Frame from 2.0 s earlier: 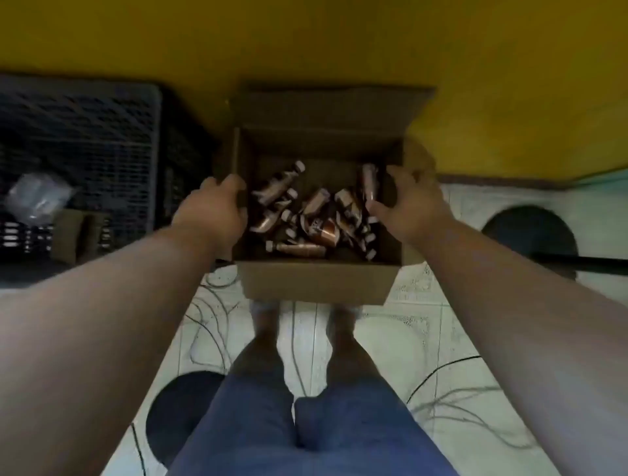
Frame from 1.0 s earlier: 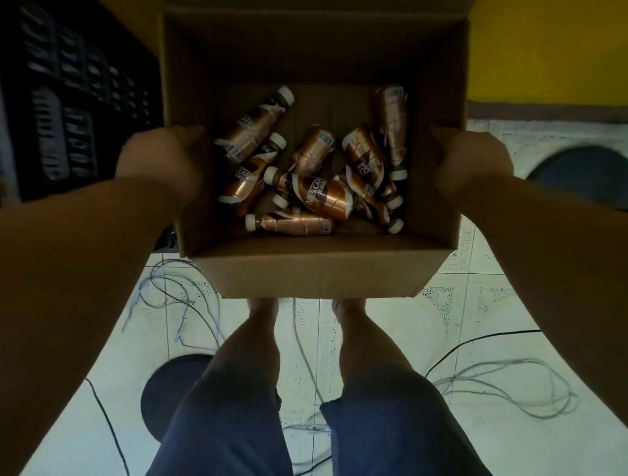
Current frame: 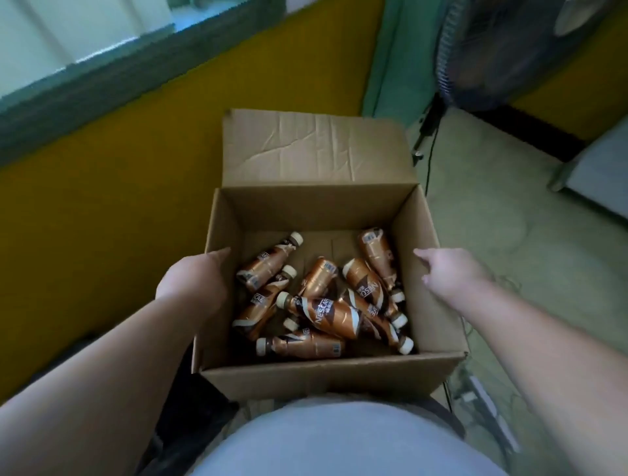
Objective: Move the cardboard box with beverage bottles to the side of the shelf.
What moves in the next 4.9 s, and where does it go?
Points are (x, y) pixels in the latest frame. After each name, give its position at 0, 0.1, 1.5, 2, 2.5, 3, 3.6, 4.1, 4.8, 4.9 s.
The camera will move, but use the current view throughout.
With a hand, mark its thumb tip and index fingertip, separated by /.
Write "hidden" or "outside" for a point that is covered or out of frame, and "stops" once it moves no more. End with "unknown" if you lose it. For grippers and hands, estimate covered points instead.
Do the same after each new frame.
open cardboard box: (324, 275) (362, 278) outside outside outside outside hidden hidden hidden hidden
left hand: (205, 282)/(227, 239) (250, 266)/(273, 229) outside outside outside outside unknown
right hand: (428, 272)/(413, 247) (471, 287)/(456, 259) outside outside outside unknown

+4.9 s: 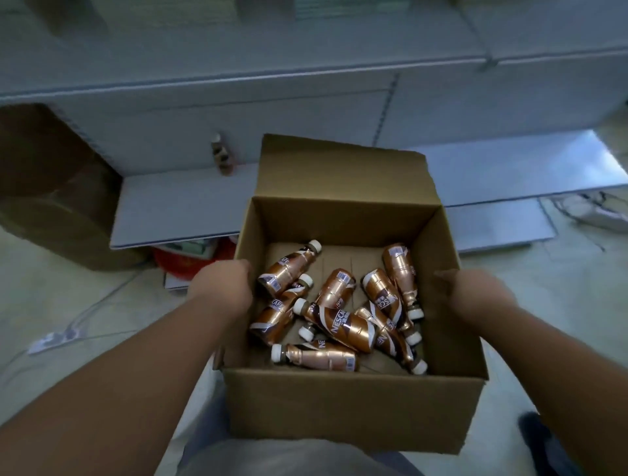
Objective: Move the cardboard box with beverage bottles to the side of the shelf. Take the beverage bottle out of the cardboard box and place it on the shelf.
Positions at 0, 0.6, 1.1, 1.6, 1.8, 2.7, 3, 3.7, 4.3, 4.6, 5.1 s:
open cardboard box: (348, 290) (382, 303) (350, 328) (349, 319) stops
brown Nescafe bottle: (289, 269) (289, 269) (289, 269) (321, 307) (332, 306) (296, 280) (232, 234) (215, 171) (219, 155) (220, 160) hidden
brown Nescafe bottle: (339, 325) (339, 325) (339, 325) (339, 325) (329, 322) (328, 304) (267, 250) (229, 179) (241, 155) (240, 154) (243, 160)
left hand: (243, 283)/(248, 272) (331, 265)/(338, 259) (323, 295)/(329, 291) (329, 307)/(336, 302) (343, 307)/(351, 301) (333, 264)/(331, 273) (258, 223)/(263, 221) (247, 166)/(241, 159) (257, 156)/(253, 139) (246, 146)/(246, 135) (245, 147)/(245, 133)
right hand: (449, 292)/(433, 270) (435, 345)/(439, 337) (383, 365)/(387, 359) (355, 349)/(360, 353) (332, 327)/(344, 326) (347, 282)/(349, 287) (272, 224)/(286, 228) (257, 166)/(265, 167) (259, 144)/(267, 143) (254, 140)/(262, 141) (264, 153)/(278, 135)

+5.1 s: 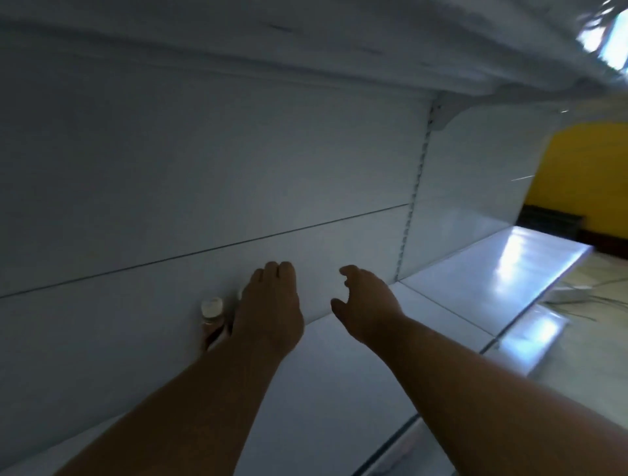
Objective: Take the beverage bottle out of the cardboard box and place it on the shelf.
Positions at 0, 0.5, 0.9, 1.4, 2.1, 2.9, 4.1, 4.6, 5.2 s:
brown Nescafe bottle: outside outside outside outside outside (450, 382) (306, 320) (292, 293) (292, 293)
brown Nescafe bottle: outside outside outside outside outside (506, 391) (326, 308) (313, 282) (313, 282)
left hand: (296, 298)/(293, 274) (536, 466)/(538, 436) outside outside outside (476, 376)/(468, 343) (322, 275)/(320, 270) (363, 315)/(362, 300) outside
right hand: (332, 299)/(342, 265) (618, 436)/(617, 389) outside outside outside (538, 394)/(539, 379) (327, 276)/(326, 264) (395, 269)/(386, 245) outside

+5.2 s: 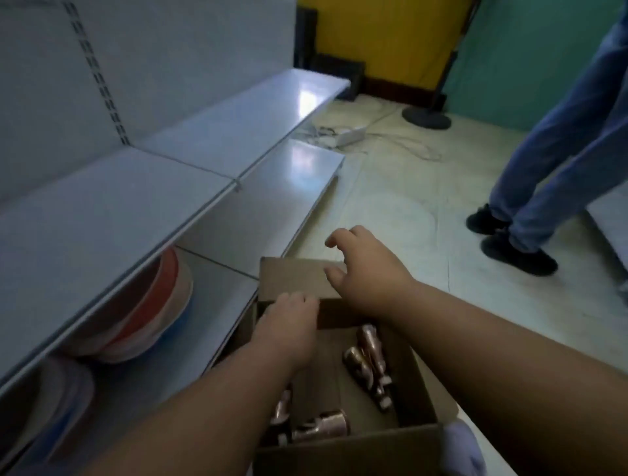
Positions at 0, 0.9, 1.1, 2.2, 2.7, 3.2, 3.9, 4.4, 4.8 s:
brown Nescafe bottle: (319, 428) (329, 429) (328, 433) (198, 325) (2, 178) outside stops
brown Nescafe bottle: (363, 374) (351, 373) (340, 391) (304, 266) (82, 143) (18, 136) outside stops
left hand: (312, 332)/(317, 314) (332, 416)/(322, 406) (319, 443)/(314, 426) (224, 272)/(212, 258) (45, 142)/(24, 122) outside outside (246, 215)/(239, 190) (353, 327)/(356, 311)
right hand: (325, 264)/(326, 240) (352, 382)/(359, 360) (343, 408)/(351, 392) (297, 236)/(307, 212) (70, 96)/(98, 80) (16, 103)/(34, 95) (12, 86)/(16, 56) (247, 134)/(259, 110) (368, 284)/(376, 272)

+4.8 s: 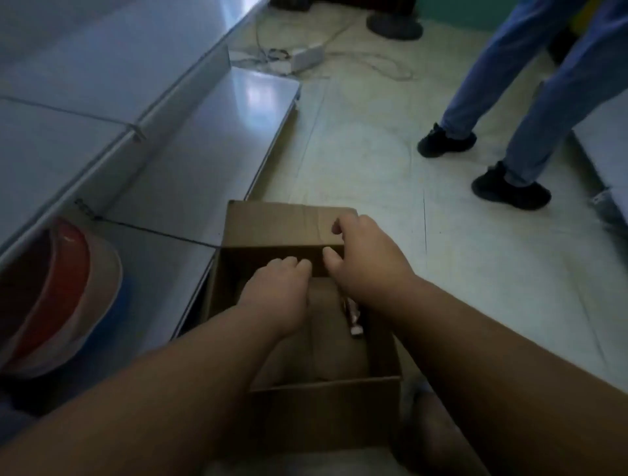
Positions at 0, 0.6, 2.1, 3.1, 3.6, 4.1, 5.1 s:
brown Nescafe bottle: (257, 343) (257, 343) outside outside outside outside outside
brown Nescafe bottle: (352, 314) (349, 295) (94, 104) outside outside stops
left hand: (312, 296)/(315, 277) (307, 329)/(301, 317) outside outside outside unknown
right hand: (323, 246)/(331, 229) (338, 328)/(341, 321) (30, 9)/(99, 24) outside outside unknown

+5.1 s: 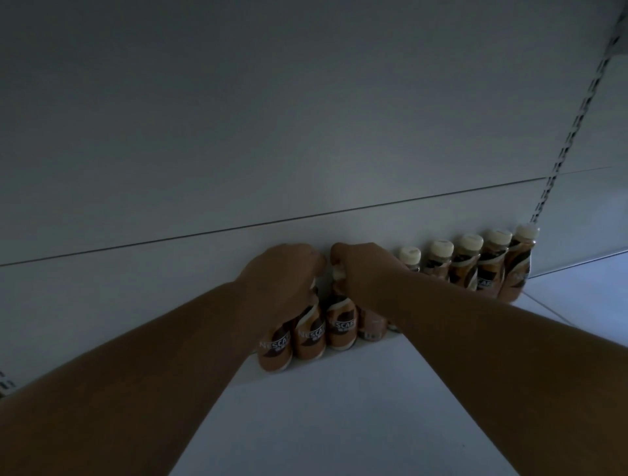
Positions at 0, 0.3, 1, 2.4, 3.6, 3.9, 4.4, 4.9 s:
brown Nescafe bottle: (309, 326) (308, 327) (314, 343) (314, 343) (314, 343) (314, 343) hidden hidden
brown Nescafe bottle: (341, 314) (339, 314) (349, 324) (349, 324) (349, 324) (349, 324) (349, 324) hidden
brown Nescafe bottle: (372, 319) (372, 319) (372, 319) (377, 306) (380, 311) (386, 316) stops
brown Nescafe bottle: (405, 280) (405, 280) (405, 280) (417, 291) (412, 296) (415, 292) (412, 297) (414, 302)
brown Nescafe bottle: (437, 267) (437, 267) (437, 267) (437, 267) (437, 267) (437, 267) (449, 282) (448, 283)
left hand: (317, 287)/(319, 273) (313, 286)/(313, 275) (322, 282)/(327, 261) (385, 262)/(390, 252) (387, 268)/(387, 259) (410, 264)/(411, 242) (418, 254)/(413, 252) (423, 256)/(419, 249)
right hand: (337, 275)/(334, 263) (336, 271)/(331, 263) (348, 272)/(341, 249) (405, 258)/(395, 247) (403, 257)/(403, 242) (446, 239)/(445, 224) (454, 258)/(445, 239) (456, 256)/(448, 242)

